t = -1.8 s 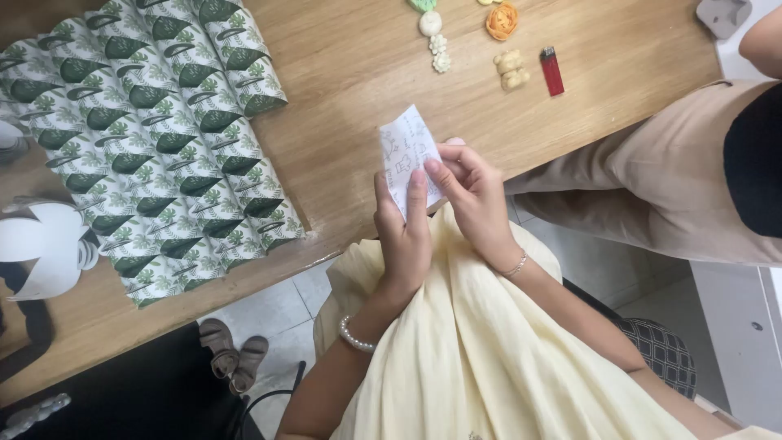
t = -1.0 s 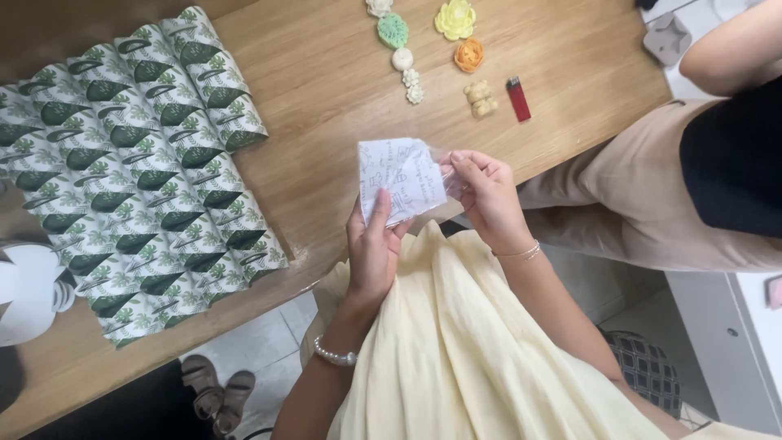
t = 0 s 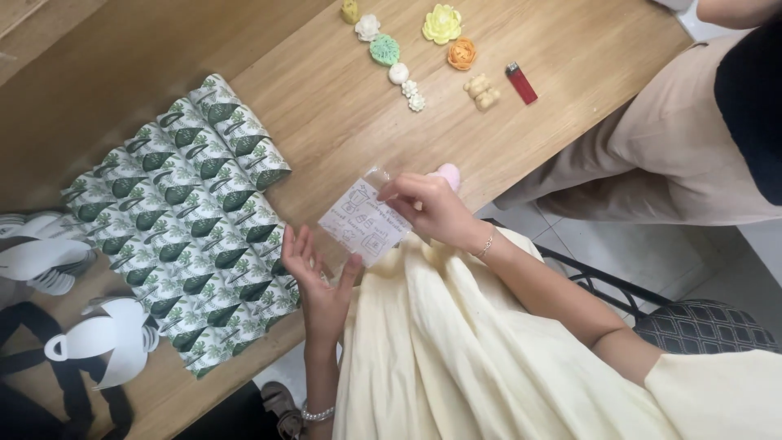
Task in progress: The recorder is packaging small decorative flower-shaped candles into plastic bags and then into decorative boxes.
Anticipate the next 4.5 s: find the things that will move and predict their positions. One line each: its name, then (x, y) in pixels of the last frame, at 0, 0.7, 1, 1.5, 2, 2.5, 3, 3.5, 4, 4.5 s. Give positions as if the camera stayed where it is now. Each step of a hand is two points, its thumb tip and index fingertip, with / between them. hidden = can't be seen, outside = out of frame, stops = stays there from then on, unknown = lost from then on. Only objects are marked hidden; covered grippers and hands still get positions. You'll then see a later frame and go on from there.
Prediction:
clear plastic bag with printed paper insert: (365, 221) (413, 237) (418, 226) (429, 211) (420, 214) (421, 209) (404, 223) (386, 244) stops
white lotus flower candle: (417, 104) (417, 104) (417, 104) (417, 104) (398, 110) (404, 89) (375, 101) (364, 131) (376, 117) (395, 121)
left hand: (358, 255)/(289, 230) (408, 203)/(401, 201) (401, 203)/(413, 189) (413, 192)/(402, 183) (392, 196)/(390, 199) (395, 191)/(393, 189) (381, 198)/(375, 189) (365, 218)/(362, 208) stops
right hand: (391, 205)/(384, 198) (428, 212)/(437, 201) (431, 198)/(429, 196) (429, 152)/(422, 142) (399, 122)/(405, 100) (401, 105)/(401, 68) (405, 68)/(365, 89) (401, 99)/(350, 110) (413, 92)/(358, 106) (418, 85)/(364, 122)

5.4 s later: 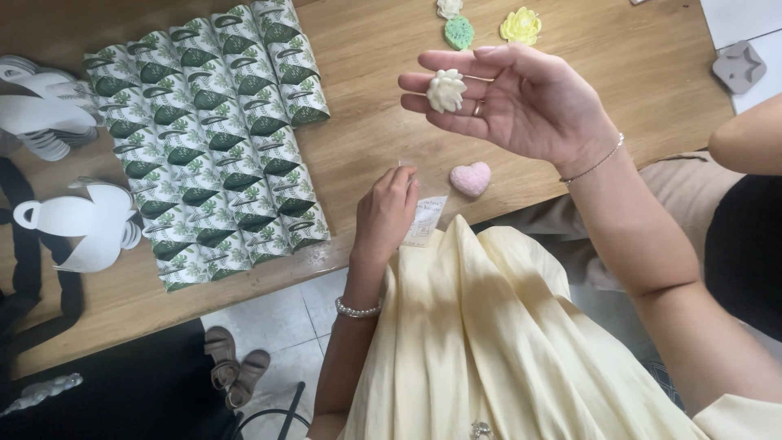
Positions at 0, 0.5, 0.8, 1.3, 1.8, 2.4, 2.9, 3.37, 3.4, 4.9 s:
clear plastic bag with printed paper insert: (425, 216) (425, 221) (426, 221) (426, 220) (404, 194) (424, 60) (411, 137) (424, 179) (425, 180) (388, 128)
white lotus flower candle: (446, 90) (439, 82) (442, 89) (444, 88) (438, 117) (453, 112) (478, 128) (421, 184) (421, 184) (438, 137)
left hand: (416, 181)/(412, 172) (418, 186)/(416, 177) (419, 188)/(417, 180) (420, 187)/(418, 179) (399, 151)/(400, 140) (422, 127)/(431, 79) (388, 119)/(386, 107) (390, 147)/(406, 131) (389, 146)/(405, 130) (430, 154)/(432, 124)
right hand: (486, 48)/(423, 60) (469, 76)/(431, 47) (471, 86)/(436, 60) (476, 85)/(439, 58) (448, 129)/(430, 94) (455, 121)/(456, 94) (485, 139)/(487, 109) (431, 187)/(410, 125) (430, 189)/(409, 126) (447, 147)/(444, 133)

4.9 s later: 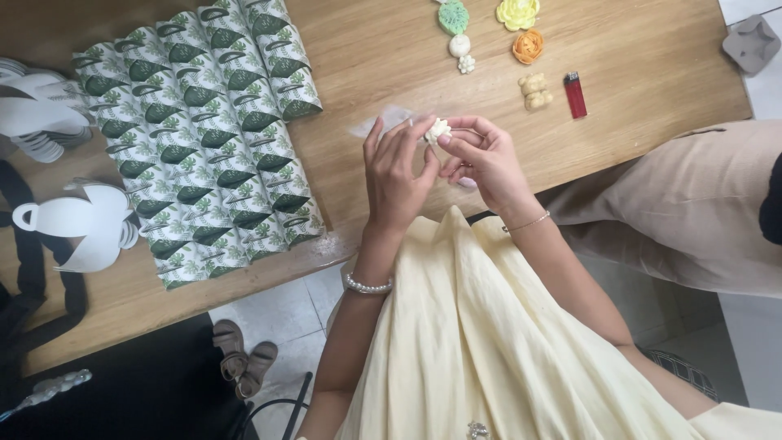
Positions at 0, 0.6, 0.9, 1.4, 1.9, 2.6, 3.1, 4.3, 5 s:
clear plastic bag with printed paper insert: (386, 123) (413, 113) (419, 104) (435, 140) (452, 136) (472, 155) (451, 139) (430, 147) (397, 182)
white lotus flower candle: (437, 131) (447, 132) (450, 113) (445, 138) (455, 140) (434, 158) (429, 155) (421, 171) (396, 190)
left hand: (429, 149)/(430, 119) (463, 175)/(470, 135) (464, 186)/(484, 145) (425, 145)/(428, 131) (448, 147)/(450, 134) (474, 165)/(475, 145) (428, 136)/(441, 131) (410, 172)/(384, 121) (406, 198)/(384, 142)
right hand: (447, 140)/(444, 126) (458, 139)/(455, 127) (464, 123)/(460, 96) (456, 144)/(456, 126) (479, 141)/(481, 121) (461, 161)/(451, 145) (500, 117)/(484, 108) (450, 151)/(473, 90) (423, 175)/(418, 167)

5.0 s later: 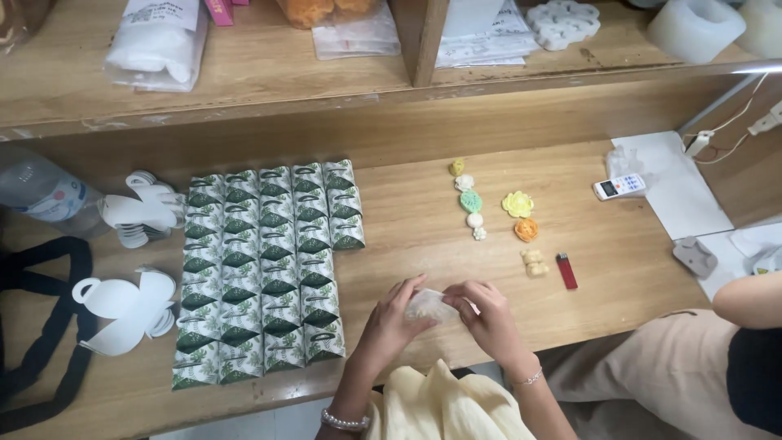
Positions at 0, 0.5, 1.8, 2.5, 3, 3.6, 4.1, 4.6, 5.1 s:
clear plastic bag with printed paper insert: (430, 307) (448, 292) (421, 263) (429, 269) (436, 253) (362, 283) (328, 289) (332, 264) (188, 298)
white lotus flower candle: (429, 313) (448, 311) (404, 282) (431, 280) (441, 249) (360, 284) (328, 289) (330, 265) (186, 298)
green and white folding gift box: (127, 310) (127, 310) (127, 310) (127, 310) (127, 310) (127, 310) (127, 310) (141, 295) (162, 310)
left hand: (436, 322)/(424, 275) (456, 326)/(430, 251) (393, 284)/(399, 274) (421, 289)/(420, 278) (434, 261)/(416, 260) (321, 315)/(324, 311) (165, 342)/(151, 344) (144, 317)/(113, 312) (150, 294)/(133, 285)
right hand: (452, 302)/(449, 295) (456, 264)/(448, 264) (436, 264)/(438, 261) (434, 263)/(436, 261) (454, 263)/(451, 257) (380, 281)/(377, 280) (348, 289)/(345, 291) (348, 264)/(345, 265) (194, 287)/(193, 282)

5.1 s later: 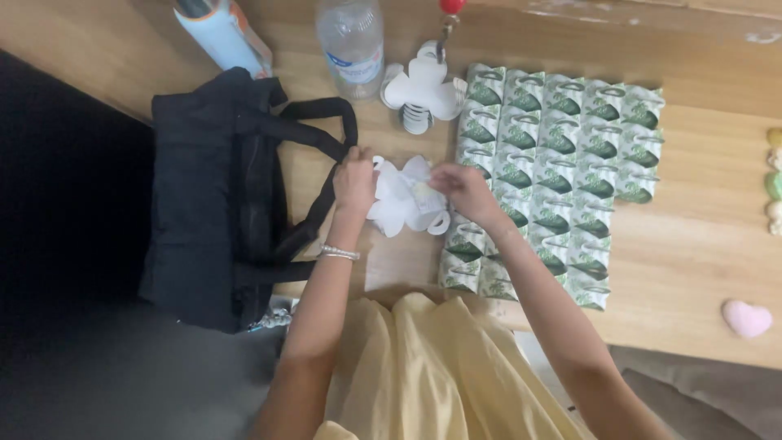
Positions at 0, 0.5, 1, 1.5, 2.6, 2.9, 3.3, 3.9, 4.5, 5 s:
clear plastic bag with printed paper insert: (424, 193) (397, 200) (397, 207) (396, 219) hidden hidden hidden hidden hidden hidden
green and white folding gift box: (401, 196) (387, 200) (391, 197) (386, 199) (393, 204) (388, 203) stops
left hand: (379, 173)/(370, 159) (376, 163)/(380, 160) (398, 201)/(369, 149) (394, 202)/(372, 153) (398, 200)/(380, 156) (388, 194)/(380, 146) (385, 187)/(378, 152) (381, 189)/(373, 154) (379, 188)/(377, 160) (379, 184)/(377, 164)
right hand: (434, 185)/(433, 179) (399, 197)/(400, 193) (397, 200)/(403, 196) (407, 256)/(397, 232) (406, 209)/(410, 205) (400, 198)/(393, 180) (398, 194)/(385, 177) (399, 193)/(388, 177) (397, 194)/(392, 149) (396, 193)/(392, 149)

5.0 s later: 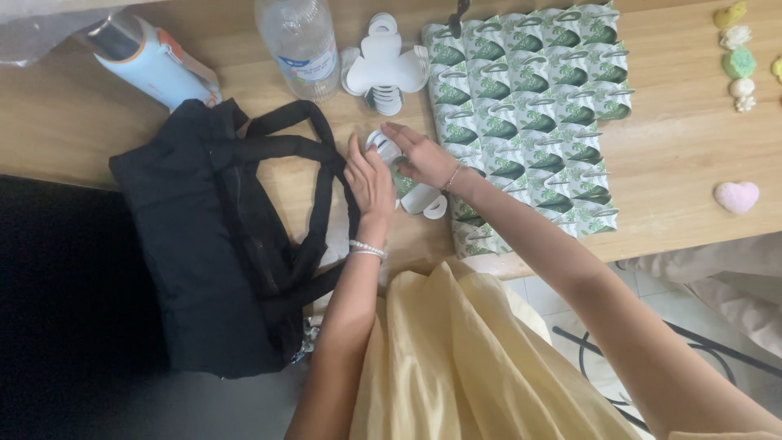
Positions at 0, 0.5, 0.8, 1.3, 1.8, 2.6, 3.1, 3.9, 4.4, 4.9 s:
green and white folding gift box: (402, 177) (415, 181) (422, 178) (410, 173) (408, 174) (595, 175) (767, 182) outside (773, 163) outside
left hand: (379, 164)/(371, 145) (388, 156)/(385, 151) (405, 164)/(395, 149) (399, 178)/(387, 152) (397, 172)/(385, 149) (582, 171)/(595, 124) (752, 190)/(757, 160) (777, 192)/outside (755, 167)/(764, 149) outside
right hand: (402, 167)/(383, 123) (406, 166)/(390, 127) (410, 163)/(398, 138) (413, 169)/(403, 158) (420, 170)/(414, 155) (665, 143)/(665, 134) outside outside outside outside

